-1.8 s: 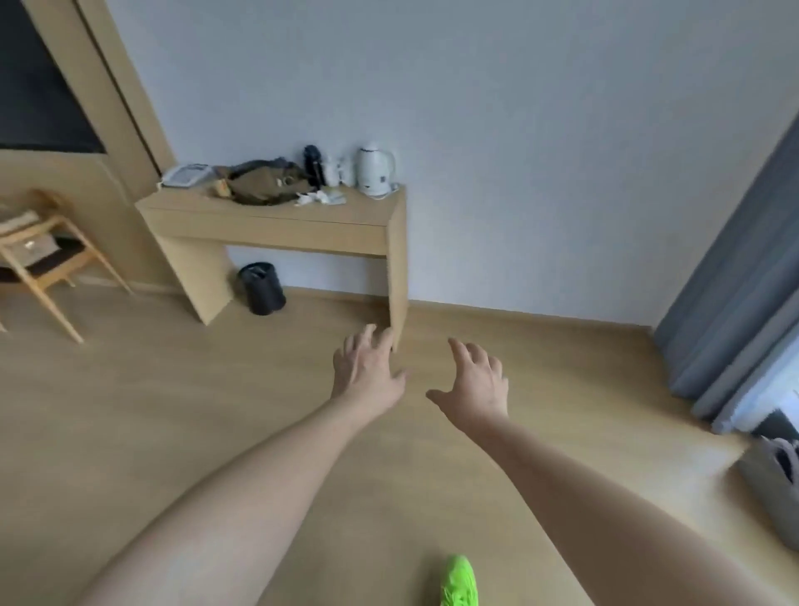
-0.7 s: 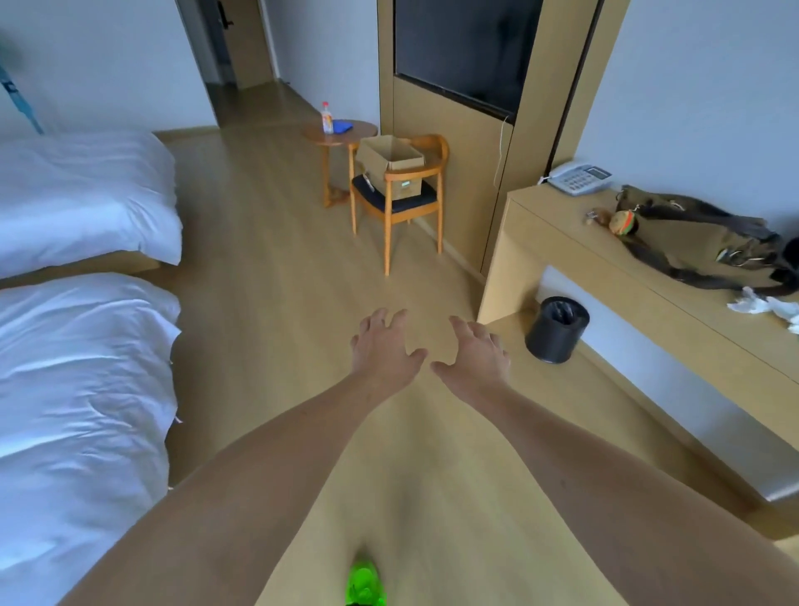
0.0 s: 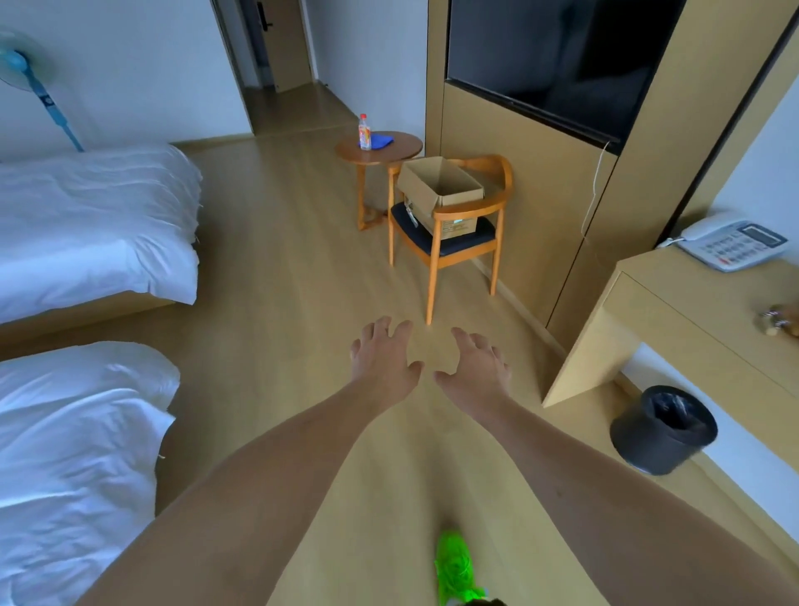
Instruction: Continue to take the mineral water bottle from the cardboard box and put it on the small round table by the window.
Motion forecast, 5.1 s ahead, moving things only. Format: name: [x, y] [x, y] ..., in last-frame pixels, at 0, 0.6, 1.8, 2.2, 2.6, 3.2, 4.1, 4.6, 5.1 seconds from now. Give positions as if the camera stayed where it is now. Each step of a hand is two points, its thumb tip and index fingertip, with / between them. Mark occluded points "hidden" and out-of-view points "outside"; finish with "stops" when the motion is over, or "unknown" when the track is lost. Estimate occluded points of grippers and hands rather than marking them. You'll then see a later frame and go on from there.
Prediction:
clear water bottle with blue label: hidden hidden [428, 190] [428, 190] [428, 190] [431, 199] [438, 193] [452, 149] [457, 97]
clear water bottle with multicolored label: hidden hidden [454, 210] [454, 210] [454, 210] [454, 216] [455, 209] [459, 167] [451, 122]
left hand: [421, 362]/[406, 323] [393, 226]/[384, 206] [407, 154]/[408, 146] [419, 165]/[424, 161] [425, 170]/[433, 168] [426, 200]/[438, 199] [430, 193]/[440, 194] [449, 152]/[458, 153] [454, 100]/[469, 103]
right hand: [435, 371]/[455, 327] [404, 238]/[414, 215] [412, 162]/[425, 156] [423, 168]/[436, 170] [425, 179]/[438, 185] [445, 215]/[460, 221] [447, 207]/[461, 213] [457, 164]/[470, 166] [455, 113]/[461, 118]

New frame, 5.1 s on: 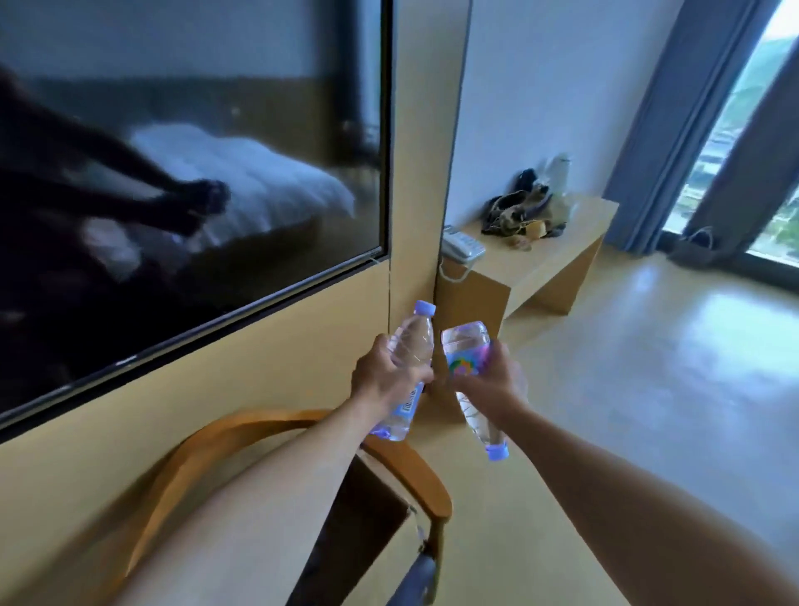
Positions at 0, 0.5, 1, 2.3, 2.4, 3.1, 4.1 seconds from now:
clear water bottle with blue label: [403, 372] [797, 275] outside outside outside outside outside
clear water bottle with multicolored label: [476, 387] outside outside outside outside outside outside
left hand: [433, 372]/[411, 354] outside/[791, 257] outside outside outside outside outside
right hand: [448, 381]/[477, 361] outside outside outside outside outside outside

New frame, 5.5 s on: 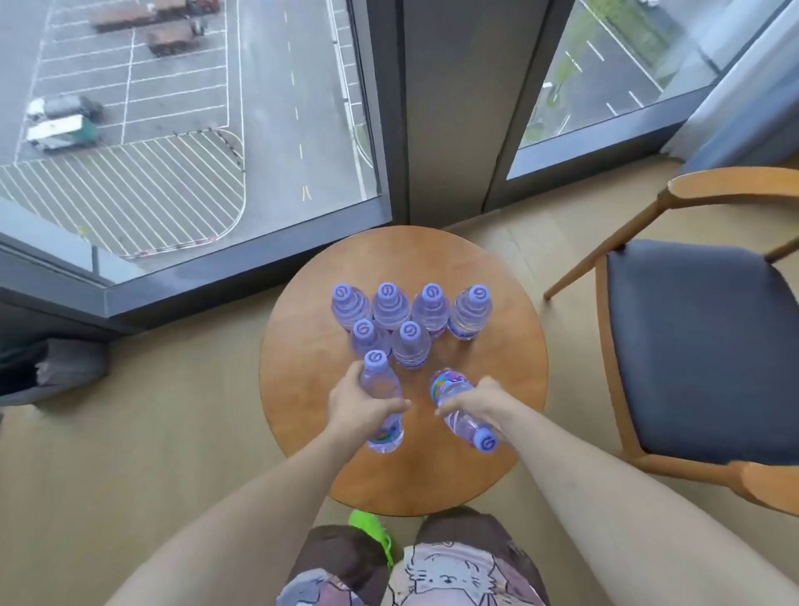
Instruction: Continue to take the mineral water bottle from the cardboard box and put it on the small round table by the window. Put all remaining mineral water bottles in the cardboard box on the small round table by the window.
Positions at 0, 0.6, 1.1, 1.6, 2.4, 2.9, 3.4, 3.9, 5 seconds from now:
clear water bottle with blue label: [382, 402] [389, 393] [386, 402] [389, 378] [405, 383] [390, 379] stops
clear water bottle with multicolored label: [461, 409] [456, 350] stops
left hand: [411, 404]/[382, 374] [407, 407]/[386, 373] [388, 417]/[390, 392] [392, 377]/[381, 365] [390, 356]/[374, 372] [309, 348]/[308, 355] [303, 338]/[285, 317] [54, 518]/outside [386, 370]/[366, 342]
right hand: [433, 413]/[469, 392] [455, 326]/[446, 339] [471, 334]/[447, 361] [477, 334]/[461, 350] [395, 407]/[408, 369] [391, 388]/[373, 370] [371, 326]/[352, 286] [145, 455]/[89, 398] [463, 359]/[462, 347]

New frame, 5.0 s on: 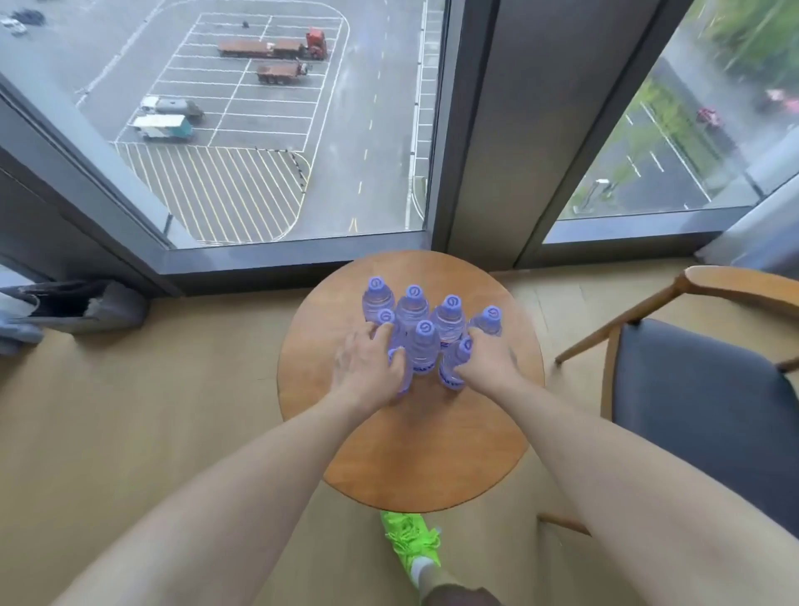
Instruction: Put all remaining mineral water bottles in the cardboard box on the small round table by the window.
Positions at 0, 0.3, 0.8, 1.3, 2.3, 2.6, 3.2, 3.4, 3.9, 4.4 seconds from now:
left hand: [398, 349]/[387, 325] [383, 339]/[376, 317] [345, 340]/[332, 317] outside unknown
right hand: [465, 362]/[467, 352] [459, 353]/[461, 349] [433, 334]/[433, 323] outside unknown

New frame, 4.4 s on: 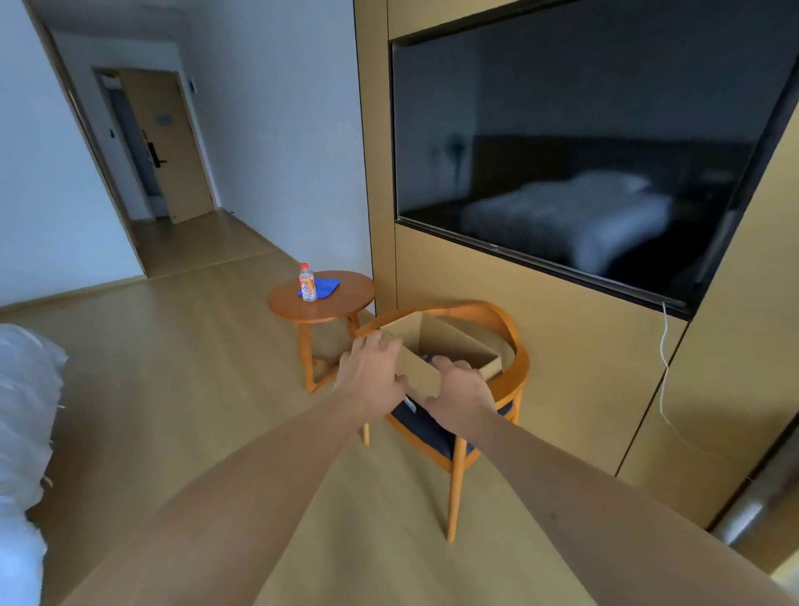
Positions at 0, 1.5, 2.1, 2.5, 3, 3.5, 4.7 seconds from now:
clear water bottle with blue label: hidden [416, 341] [409, 375] [408, 377] [426, 341] [462, 272] [533, 452]
clear water bottle with blue label: hidden [441, 338] [439, 356] [440, 364] [454, 347] [488, 281] [440, 464]
left hand: [402, 373]/[398, 342] [424, 345]/[427, 341] [409, 377]/[421, 376] [407, 379]/[421, 380] [427, 346]/[431, 342] [473, 275]/[479, 275] [546, 495]/[603, 533]
right hand: [427, 397]/[434, 362] [439, 361]/[451, 364] [431, 378]/[446, 367] [431, 381]/[448, 381] [441, 363]/[461, 365] [479, 291]/[494, 295] [551, 548]/outside

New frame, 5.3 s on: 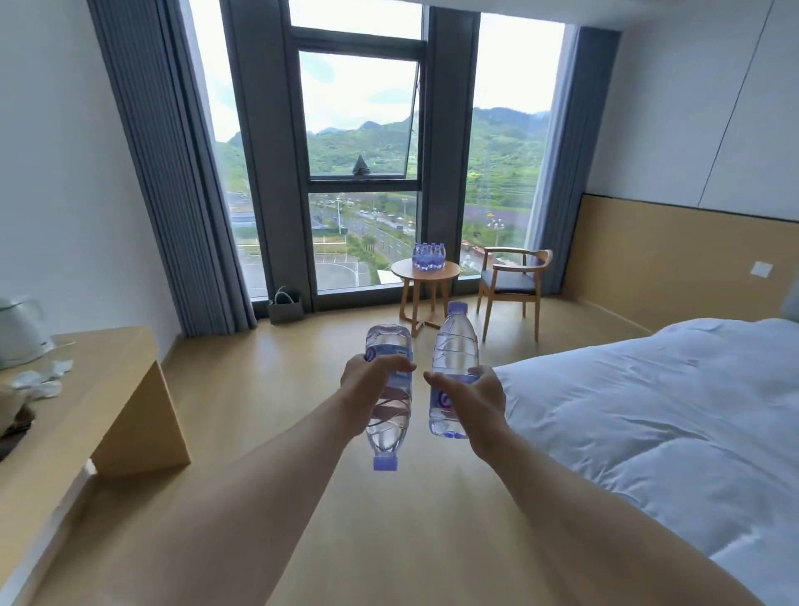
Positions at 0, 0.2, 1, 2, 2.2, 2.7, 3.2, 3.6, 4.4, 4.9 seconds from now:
clear water bottle with blue label: [388, 394] [384, 343] [411, 259] [420, 231] [423, 234] [426, 230] [421, 236] [421, 243] [426, 259] [428, 250]
clear water bottle with blue label: [454, 371] [434, 322] [440, 238] [436, 218] [440, 221] [443, 220] [434, 222] [436, 232] [435, 248] [434, 245]
left hand: [416, 365]/[398, 360] [407, 323]/[395, 321] [423, 248]/[416, 249] [428, 225]/[427, 227] [431, 228]/[427, 231] [433, 225]/[428, 229] [428, 233]/[424, 234] [427, 241]/[423, 246] [423, 259]/[424, 259] [425, 249]/[429, 251]
right hand: [427, 367]/[463, 362] [416, 326]/[449, 324] [429, 246]/[446, 247] [431, 226]/[443, 228] [434, 229]/[445, 230] [437, 229]/[445, 230] [432, 226]/[437, 233] [433, 239]/[441, 240] [432, 256]/[437, 256] [433, 252]/[434, 252]

